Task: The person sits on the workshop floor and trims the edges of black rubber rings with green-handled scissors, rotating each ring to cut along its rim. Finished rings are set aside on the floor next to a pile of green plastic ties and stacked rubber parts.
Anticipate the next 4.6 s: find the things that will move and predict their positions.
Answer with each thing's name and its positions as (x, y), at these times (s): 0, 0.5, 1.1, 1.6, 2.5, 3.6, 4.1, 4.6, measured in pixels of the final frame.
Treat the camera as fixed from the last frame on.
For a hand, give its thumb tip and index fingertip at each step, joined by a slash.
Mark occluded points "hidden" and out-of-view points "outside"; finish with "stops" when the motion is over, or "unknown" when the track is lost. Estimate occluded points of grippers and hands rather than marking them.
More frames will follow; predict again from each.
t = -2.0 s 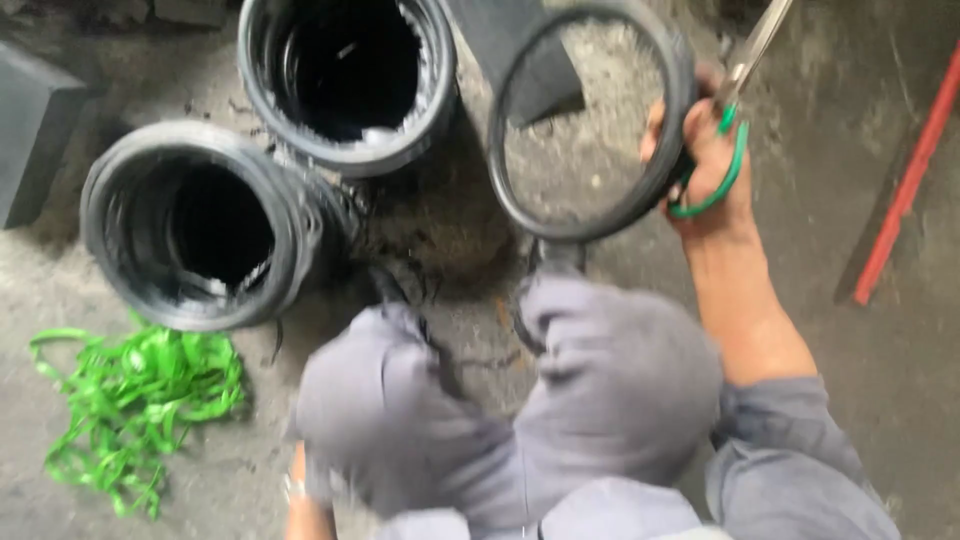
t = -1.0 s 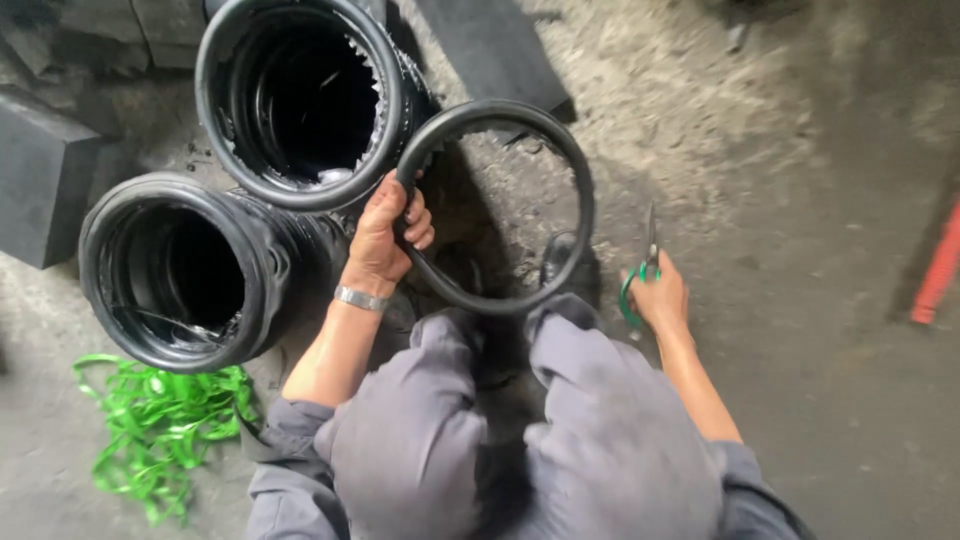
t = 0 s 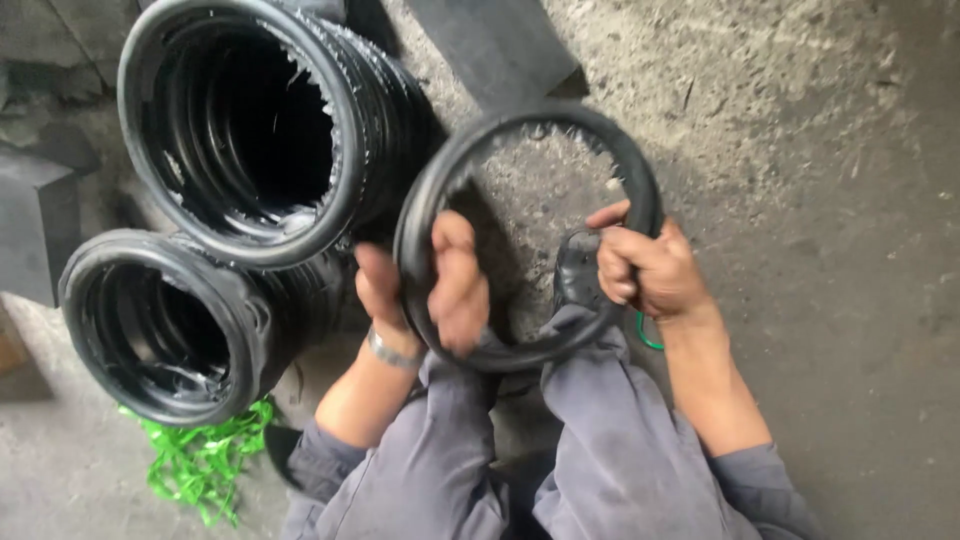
black rubber ring: (528, 235) (551, 210) (499, 205) (478, 198) (448, 198) (480, 218) stops
green-handled scissors: (645, 312) (645, 312) (645, 312) (645, 312) (634, 290) (545, 272) stops
left hand: (348, 259)/(453, 260) (432, 195)/(427, 178) (438, 188)/(395, 149) (452, 228)/(467, 198) (435, 233)/(463, 221) (462, 252)/(474, 204) (466, 250)/(476, 204) (469, 254)/(479, 207)
right hand: (615, 230)/(594, 223) (676, 200)/(684, 185) (514, 278)/(518, 233) (515, 270)/(533, 232) (638, 322)/(657, 282) (542, 319)/(551, 257) (541, 320)/(552, 262) (543, 319)/(552, 270)

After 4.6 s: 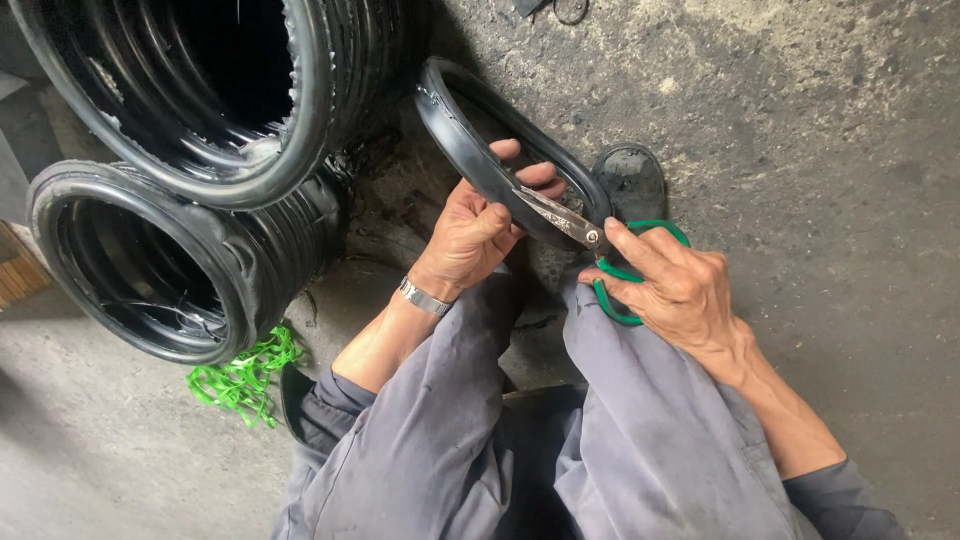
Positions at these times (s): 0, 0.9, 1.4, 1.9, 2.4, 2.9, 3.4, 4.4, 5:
green-handled scissors: (602, 245) (604, 246) (606, 247) (605, 244) (603, 254) (606, 246) (612, 249) (647, 229) (624, 246)
left hand: (501, 210)/(513, 141) (512, 217)/(526, 151) (520, 221)/(532, 157) (533, 227)/(544, 162) (434, 181)/(472, 137) (451, 181)/(479, 137) (483, 190)/(506, 148) (521, 211)/(539, 158) (514, 208)/(523, 154)
right hand: (592, 285)/(607, 228) (586, 285)/(610, 230) (591, 281)/(612, 233) (590, 281)/(610, 267) (591, 282)/(615, 264) (592, 279)/(614, 226) (598, 282)/(615, 266) (602, 253)/(636, 213) (608, 281)/(638, 221)

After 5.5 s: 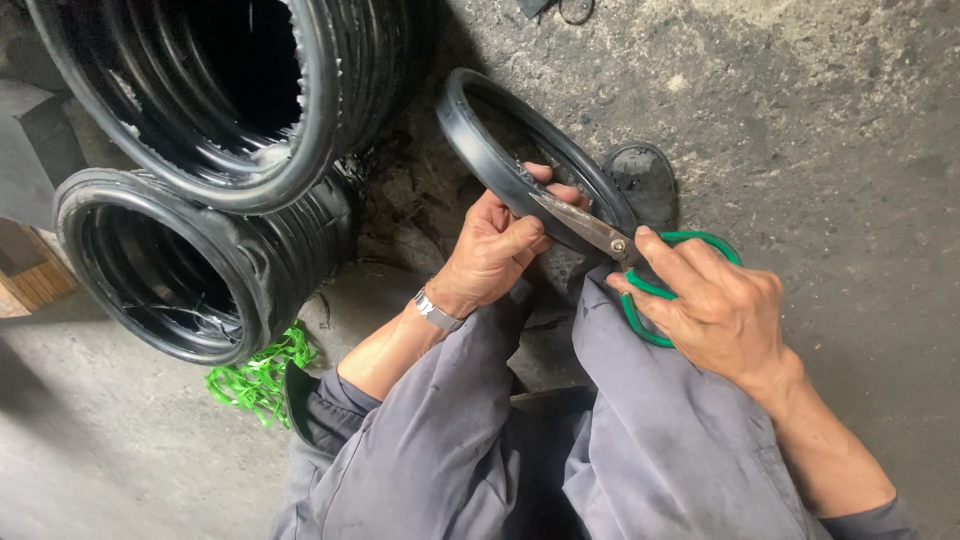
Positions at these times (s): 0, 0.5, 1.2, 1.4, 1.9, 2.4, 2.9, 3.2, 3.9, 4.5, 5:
black rubber ring: (537, 165) (537, 165) (512, 189) (491, 160) (500, 155) (518, 158) (510, 155) (511, 154) (520, 155) (522, 153) (540, 155)
green-handled scissors: (627, 252) (622, 249) (607, 271) (606, 268) (608, 252) (605, 247) (627, 250) (618, 251) (628, 258) (619, 252) (622, 242)
left hand: (532, 223)/(544, 170) (549, 230)/(561, 177) (437, 199)/(472, 146) (438, 200)/(463, 147) (449, 196)/(469, 143) (499, 209)/(514, 160) (462, 199)/(482, 143) (456, 196)/(477, 142) (478, 201)/(492, 150) (498, 206)/(511, 156) (551, 226)/(560, 178)
right hand: (618, 292)/(640, 235) (610, 286)/(635, 231) (598, 302)/(613, 261) (599, 302)/(619, 243) (600, 284)/(618, 233) (594, 281)/(616, 227) (613, 286)/(642, 219) (607, 283)/(628, 228) (614, 292)/(640, 232) (607, 286)/(630, 234) (605, 278)/(634, 225)

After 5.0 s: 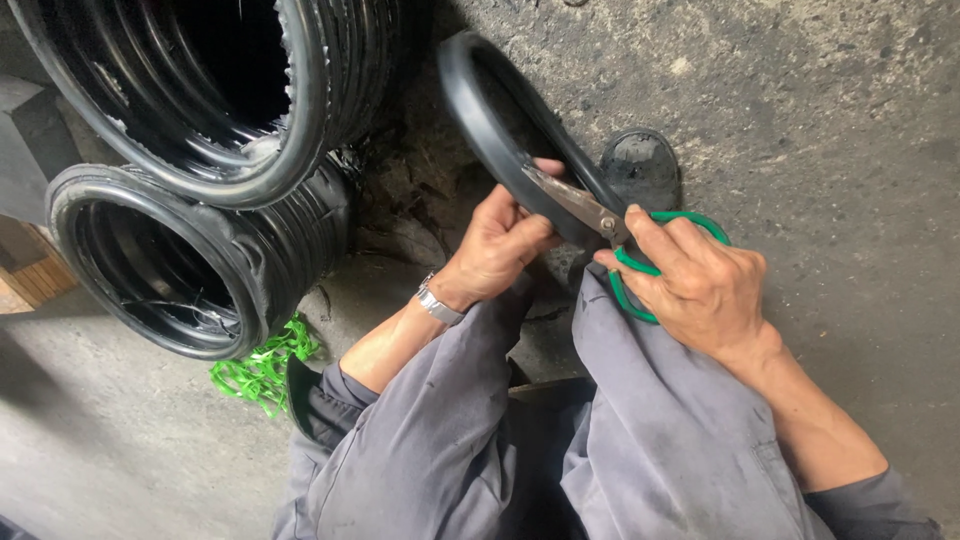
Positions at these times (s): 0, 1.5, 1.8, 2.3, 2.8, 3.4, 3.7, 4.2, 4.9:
black rubber ring: (533, 143) (537, 159) (505, 170) (526, 157) (529, 158) (527, 156) (530, 155) (539, 162) (541, 159)
green-handled scissors: (618, 231) (619, 231) (644, 231) (632, 252) (628, 251) (619, 248) (615, 246) (673, 199) (639, 243)
left hand: (545, 216)/(554, 166) (524, 221)/(545, 174) (436, 202)/(496, 155) (482, 200)/(510, 166) (493, 201)/(522, 168) (504, 205)/(530, 172) (513, 205)/(538, 176) (518, 221)/(535, 174) (503, 205)/(518, 166)
right hand: (601, 267)/(629, 213) (601, 274)/(636, 212) (634, 288)/(653, 206) (637, 297)/(640, 236) (633, 294)/(631, 239) (619, 289)/(622, 234) (612, 287)/(617, 231) (649, 230)/(681, 166) (643, 280)/(646, 225)

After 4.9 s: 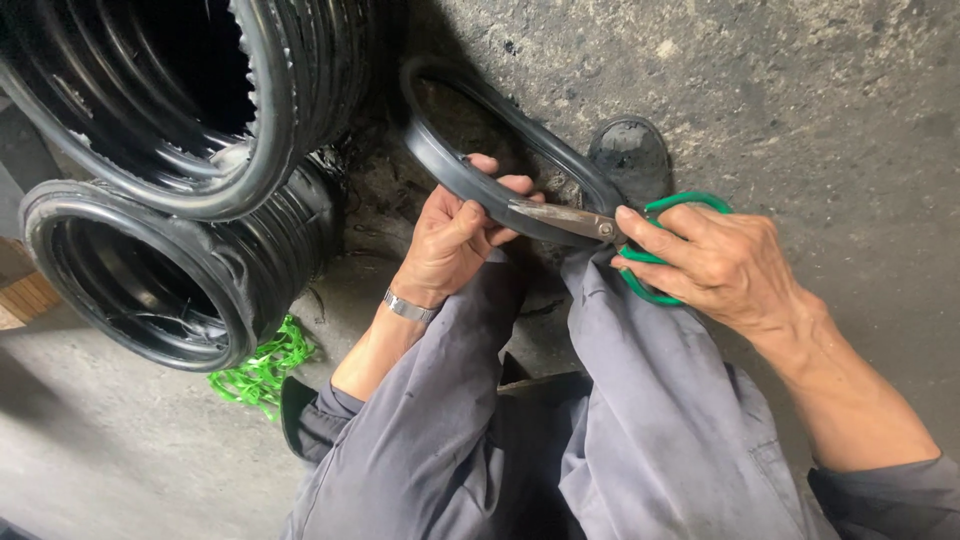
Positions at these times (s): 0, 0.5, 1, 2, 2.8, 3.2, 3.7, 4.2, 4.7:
black rubber ring: (511, 152) (495, 170) (477, 153) (481, 150) (494, 141) stops
green-handled scissors: (617, 233) (613, 248) (604, 241) (599, 239) (565, 210) (602, 228) (590, 235) (597, 221) (581, 231)
left hand: (475, 202)/(490, 160) (421, 206)/(454, 155) (461, 214)/(481, 176) (465, 213)/(485, 177) (496, 222)/(512, 185) (465, 214)/(483, 170) (466, 208)/(486, 171) (472, 210)/(491, 173) (479, 214)/(498, 174)
right hand: (624, 270)/(621, 214) (614, 286)/(614, 223) (605, 281)/(607, 223) (601, 278)/(600, 222) (566, 254)/(570, 194) (600, 266)/(606, 196) (588, 272)/(592, 213) (589, 265)/(598, 204) (579, 268)/(583, 210)

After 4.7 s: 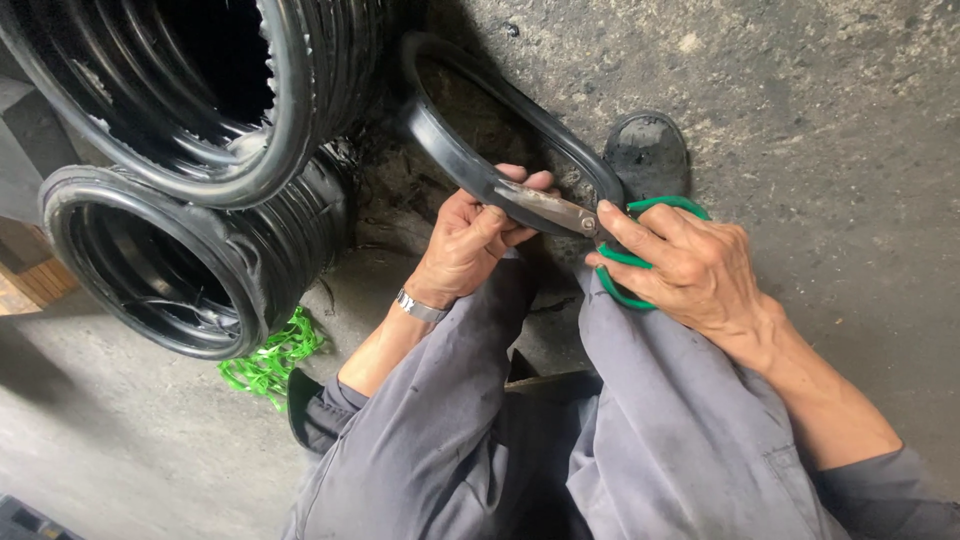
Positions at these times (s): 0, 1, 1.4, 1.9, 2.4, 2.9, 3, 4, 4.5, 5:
black rubber ring: (513, 135) (508, 137) (509, 135) (512, 132) (524, 138) (502, 161) (497, 159) (497, 144) (513, 150) (503, 147)
green-handled scissors: (600, 228) (605, 235) (605, 234) (603, 231) (594, 225) (612, 245) (608, 251) (602, 237) (601, 225) (607, 241)
left hand: (497, 207)/(517, 168) (473, 202)/(488, 161) (476, 199)/(491, 161) (487, 203)/(500, 160) (514, 215)/(525, 176) (440, 204)/(485, 171) (451, 202)/(488, 170) (462, 196)/(485, 160) (494, 209)/(511, 176) (472, 198)/(495, 160)
right hand: (596, 265)/(603, 207) (603, 277)/(608, 214) (605, 276)/(608, 213) (602, 267)/(606, 213) (592, 261)/(598, 203) (605, 291)/(613, 218) (603, 293)/(610, 223) (600, 275)/(606, 218) (593, 269)/(606, 208) (603, 281)/(609, 221)

